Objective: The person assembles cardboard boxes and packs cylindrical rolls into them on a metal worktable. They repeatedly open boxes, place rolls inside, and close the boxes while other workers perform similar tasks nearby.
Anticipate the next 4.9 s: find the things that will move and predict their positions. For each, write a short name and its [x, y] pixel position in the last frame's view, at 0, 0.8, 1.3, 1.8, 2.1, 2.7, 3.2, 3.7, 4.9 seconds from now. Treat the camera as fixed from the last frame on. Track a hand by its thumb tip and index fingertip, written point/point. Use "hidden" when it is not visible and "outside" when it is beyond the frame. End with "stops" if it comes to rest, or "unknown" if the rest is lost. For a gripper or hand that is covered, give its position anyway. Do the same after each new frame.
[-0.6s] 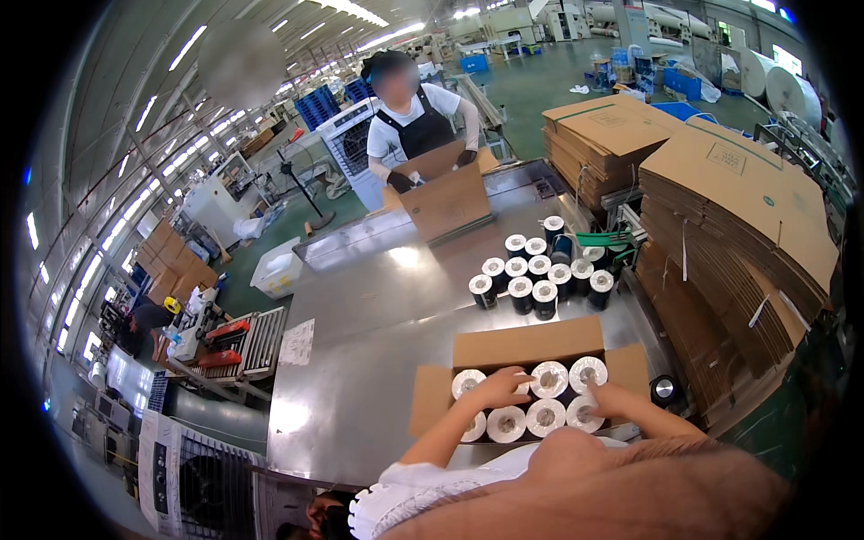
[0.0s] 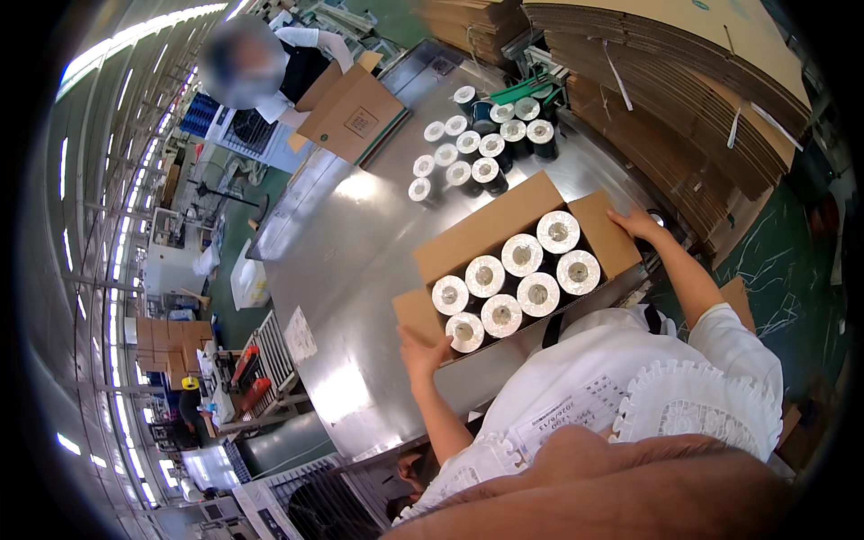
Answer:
cardboard box filled with rolls: [513, 277] [510, 269] [494, 302] [373, 348] [306, 332] stops
empty folding cardboard box: [702, 34] [702, 34] [702, 34] [702, 34] [702, 34] [702, 34] [727, 0] outside [595, 337]
left hand: [449, 338]/[400, 325] [489, 240]/[468, 225] [520, 293]/[493, 281] [434, 326]/[407, 312] [376, 318]/[358, 318] [637, 81]/[615, 18] [625, 51]/[616, 17] [629, 41]/outside [513, 355]/[491, 365]
right hand: [611, 213]/[626, 210] [572, 254]/[585, 228] [560, 252]/[558, 239] [556, 287]/[552, 295] [609, 275]/[604, 280] [631, 294]/[629, 283] [706, 215]/[701, 210] [711, 234]/[706, 227] [618, 234]/[614, 228]

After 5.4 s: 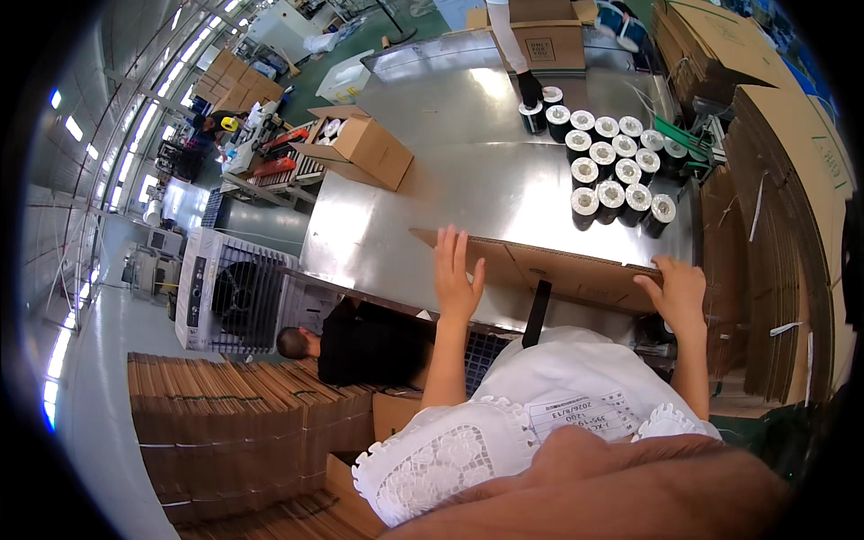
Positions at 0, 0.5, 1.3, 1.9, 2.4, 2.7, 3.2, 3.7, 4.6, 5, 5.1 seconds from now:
empty folding cardboard box: [556, 274] [551, 263] [556, 243] [564, 249] [522, 249] [502, 246] [612, 231] [573, 239] [579, 261] [551, 269] [554, 268]
left hand: [481, 259]/[465, 234] [442, 262]/[446, 264] [554, 303]/[541, 301] [530, 169]/[518, 157] [468, 228]/[462, 211] [428, 249]/[444, 236] [511, 248]/[522, 243] [500, 236]/[482, 232] [505, 264]/[494, 260] [495, 234]/[490, 228] [500, 217]/[500, 214]
right hand: [643, 276]/[659, 268] [663, 261]/[687, 266] [609, 236]/[613, 247] [647, 265]/[651, 234] [593, 248]/[601, 226] [594, 260]/[587, 251] [563, 252]/[563, 227] [530, 278]/[527, 264] [655, 282]/[672, 268] [632, 292]/[638, 273] [632, 282]/[649, 260]

